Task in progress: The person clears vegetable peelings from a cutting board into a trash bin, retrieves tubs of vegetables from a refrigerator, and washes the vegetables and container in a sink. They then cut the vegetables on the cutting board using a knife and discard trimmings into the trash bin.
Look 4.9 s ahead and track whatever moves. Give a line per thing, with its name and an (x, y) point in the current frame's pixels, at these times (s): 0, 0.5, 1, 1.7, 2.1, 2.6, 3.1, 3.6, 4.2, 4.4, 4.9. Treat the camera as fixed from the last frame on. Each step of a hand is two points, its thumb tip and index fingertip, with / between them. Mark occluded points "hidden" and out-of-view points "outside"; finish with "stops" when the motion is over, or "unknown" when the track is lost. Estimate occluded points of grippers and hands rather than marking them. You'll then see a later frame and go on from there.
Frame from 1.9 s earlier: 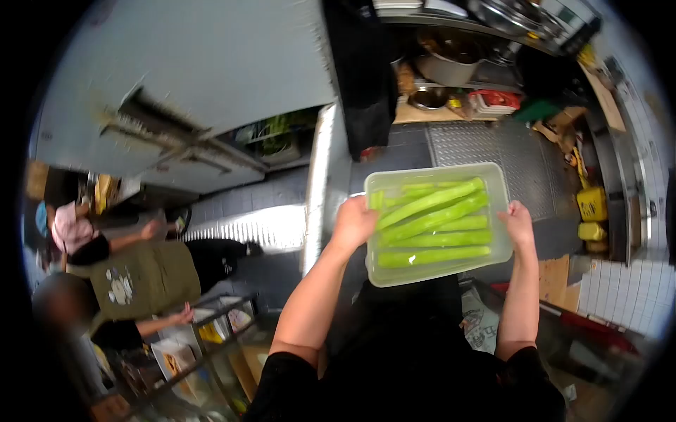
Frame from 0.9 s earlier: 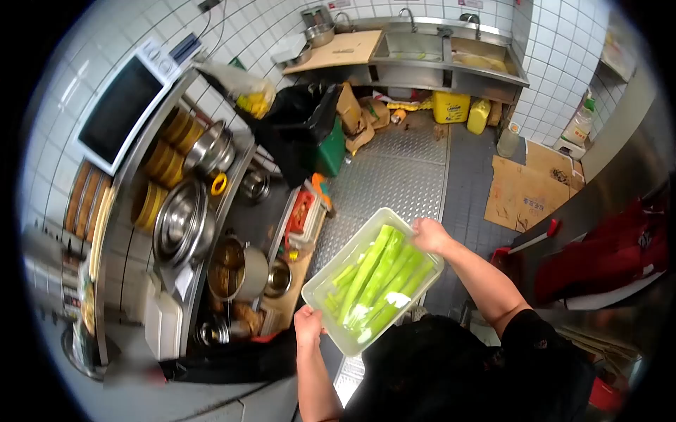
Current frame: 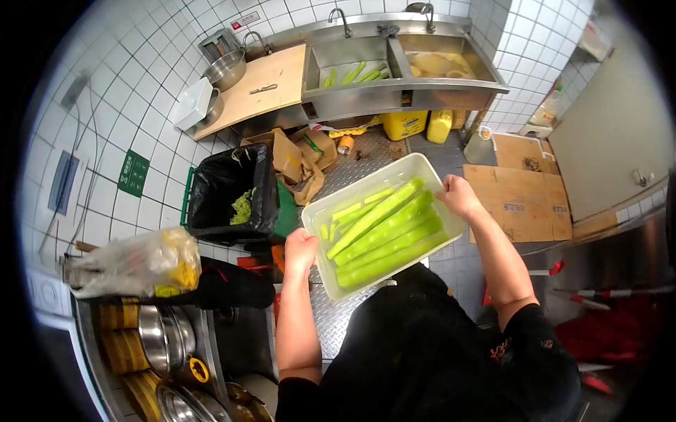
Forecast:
translucent plastic tub: (382, 226) (343, 122) (315, 79) (294, 67) (284, 64) (276, 55) (286, 72) stops
bunch of long peeled green stalks: (384, 234) (348, 133) (321, 91) (298, 76) (288, 73) (283, 64) (294, 79) (287, 72) (288, 67) (287, 61) (257, 46)
handful of short green stalk pieces: (340, 218) (313, 116) (289, 76) (273, 69) (266, 67) hidden hidden hidden hidden hidden (260, 57)
left hand: (315, 239)/(317, 240) (289, 146)/(291, 148) (277, 97)/(278, 97) (263, 86)/(262, 86) (258, 83)/(257, 84) (265, 61)/(258, 61) (288, 72)/(278, 71) (285, 60)/(288, 62) (284, 58)/(288, 58) (282, 55)/(285, 53) (254, 39)/(259, 36)
right hand: (438, 194)/(448, 192) (381, 95)/(385, 93) (350, 63)/(356, 61) (316, 51)/(319, 50) (301, 48)/(305, 45) (293, 42)/(303, 39) (300, 66)/(305, 75) (287, 56)/(289, 65) (285, 52)/(286, 60) (285, 46)/(285, 54) (258, 33)/(256, 40)

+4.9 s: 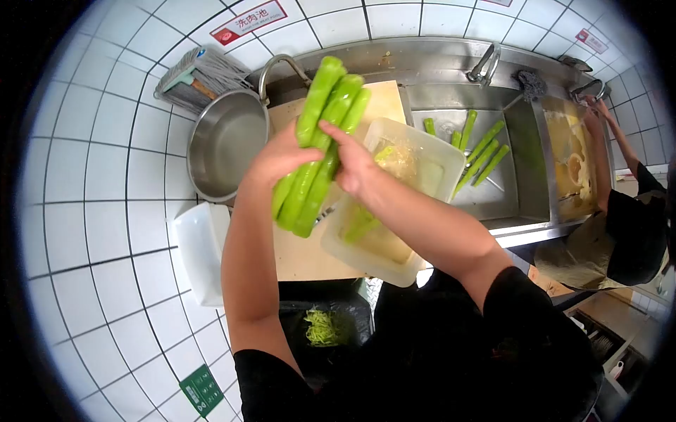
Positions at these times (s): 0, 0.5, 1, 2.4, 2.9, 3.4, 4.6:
bunch of long peeled green stalks: (320, 145) (310, 162) (310, 154) (302, 149) stops
handful of short green stalk pieces: (362, 225) (362, 225) (362, 225) (394, 203) (329, 177) (313, 181) (313, 181)
left hand: (322, 155)/(325, 124) (306, 161)/(305, 143) (294, 167)/(280, 149) (384, 212)/(384, 201) (324, 197)/(320, 182) (303, 187)/(290, 167) (353, 256)/(353, 242)
right hand: (325, 123)/(314, 128) (311, 137)/(307, 143) (327, 132)/(333, 128) (406, 173)/(402, 172) (370, 163)/(365, 154) (353, 181)/(343, 153) (478, 189)/(482, 192)

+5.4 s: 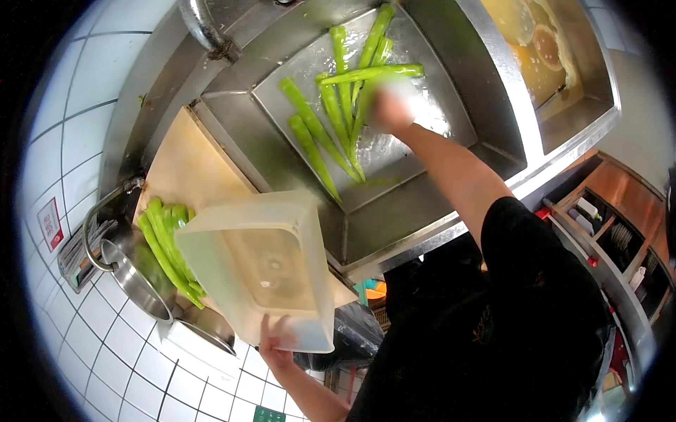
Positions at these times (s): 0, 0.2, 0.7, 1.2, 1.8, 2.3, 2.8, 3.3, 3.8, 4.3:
translucent plastic tub: (264, 269) (263, 268) (264, 270) (262, 271) (270, 271) (270, 288) (286, 246) (305, 180) (324, 174) (330, 195)
round metal drain strainer: hidden hidden hidden (390, 128) (189, 160) (253, 114) (326, 78) hidden hidden hidden
single peeled green stalk: (372, 74) (386, 75) (386, 75) (386, 75) (386, 75) (386, 75) (386, 75) (386, 75) (386, 75) hidden
left hand: (272, 336)/(266, 314) (272, 338)/(267, 314) (273, 339)/(267, 314) (272, 341)/(267, 316) (274, 340)/(267, 315) (276, 357)/(270, 334) (273, 375)/(262, 339) (308, 316)/(226, 285) (341, 333)/(289, 359) (315, 314)/(303, 287)
right hand: (379, 109)/(375, 89) (367, 105)/(368, 94) (369, 105)/(374, 102) (390, 105)/(374, 121) (198, 172)/(208, 131) (299, 229)/(289, 197) (380, 150)/(349, 150) (427, 110)/(385, 118) (403, 97)/(366, 106) (350, 3)/outside

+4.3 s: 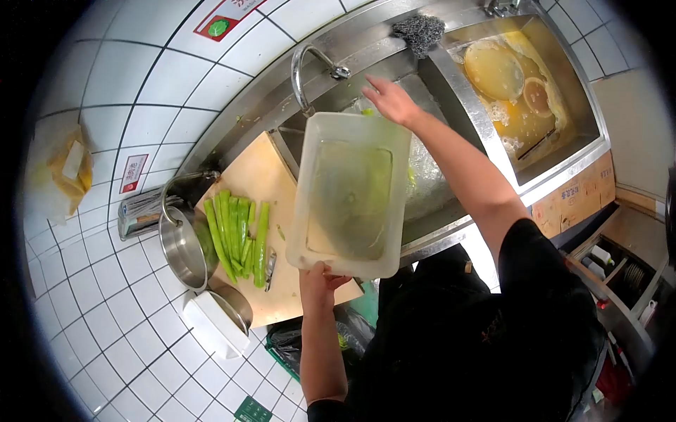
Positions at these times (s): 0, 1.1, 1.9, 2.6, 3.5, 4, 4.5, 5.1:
translucent plastic tub: (350, 195) (346, 158) (349, 174) (344, 147) (361, 137) (351, 144) stops
steel wool scrubber: (419, 33) (419, 33) (419, 33) (419, 33) (316, 156) (357, 104) (395, 138) (369, 96)
left hand: (326, 263)/(322, 249) (359, 225)/(354, 211) (338, 217)/(314, 207) (314, 176)/(322, 166) (314, 181)/(326, 177) (316, 175)/(326, 173) (306, 172)/(320, 170) (314, 172)/(323, 169)
right hand: (365, 89)/(369, 78) (304, 123)/(305, 125) (335, 133)/(342, 125) (397, 153)/(393, 155) (327, 151)/(311, 142) (356, 106)/(355, 99) (396, 147)/(387, 135) (371, 98)/(372, 92)

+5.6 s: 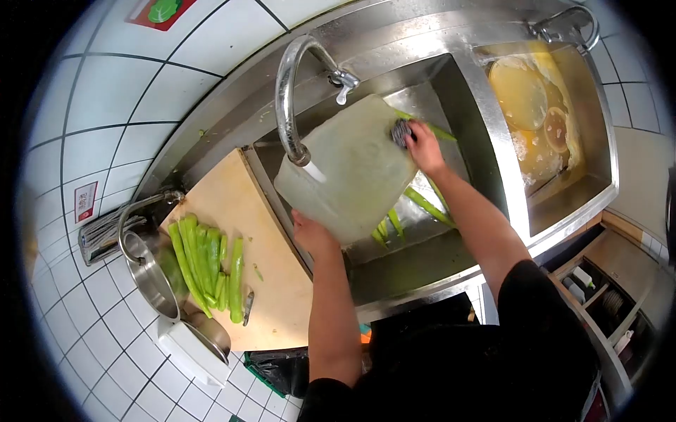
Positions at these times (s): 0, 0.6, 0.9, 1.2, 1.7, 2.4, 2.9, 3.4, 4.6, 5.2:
translucent plastic tub: (346, 171) (359, 186) (341, 212) (335, 223) (268, 256) hidden hidden hidden (375, 211) (345, 190)
round metal drain strainer: hidden hidden hidden hidden hidden (324, 175) (324, 175) (329, 183) hidden (366, 107)
steel wool scrubber: (401, 133) (290, 171) (343, 97) (393, 71) (476, 89) (485, 94) stops
loose group of peeled green stalks: (407, 211) (407, 211) (407, 211) (407, 211) (407, 211) (372, 181) (384, 165) (398, 154) (409, 132) (431, 165)
left hand: (294, 209)/(307, 202) (295, 216)/(314, 213) (278, 257)/(293, 239) (264, 283)/(279, 264) (242, 326)/(244, 306) unknown
right hand: (400, 141)/(399, 128) (301, 171)/(295, 151) (341, 83)/(333, 91) (403, 58)/(382, 60) (480, 98)/(484, 78) (354, 235)/(341, 228) (369, 198)/(357, 187) (335, 203)/(321, 193) (421, 149)/(411, 131) (366, 110)/(358, 71)

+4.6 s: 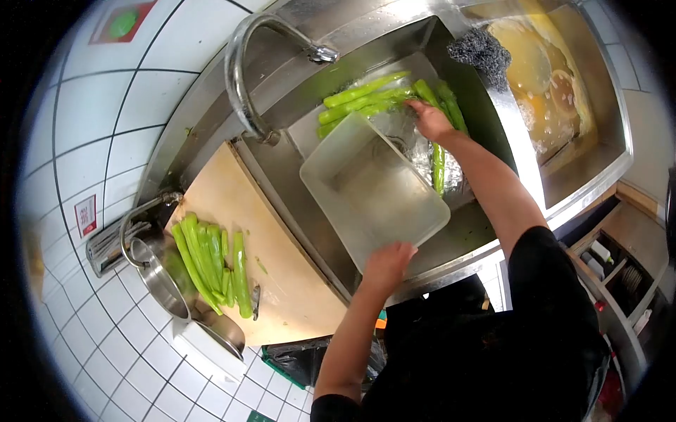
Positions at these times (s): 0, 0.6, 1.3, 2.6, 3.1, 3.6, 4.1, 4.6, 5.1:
translucent plastic tub: (372, 190) (343, 172) (337, 170) (342, 183) stops
round metal drain strainer: hidden (347, 78) (372, 112) hidden hidden hidden hidden hidden hidden
chrome gooseneck faucet: (250, 58) (257, 65) (277, 70) (277, 70) (277, 70) (277, 70) (277, 70) (277, 70) (288, 64)
loose group of peeled green stalks: (407, 105) (434, 139) stops
left hand: (413, 252)/(405, 251) (375, 233)/(375, 232) (370, 229)/(369, 228) (328, 340)/(310, 336) (325, 378)/(312, 377) (320, 366)/(305, 363) (277, 387)/(265, 377) (344, 382)/(333, 383) (486, 377)/(486, 376)
right hand: (421, 121)/(408, 104) (347, 82)/(332, 42) (368, 117)/(367, 81) unknown

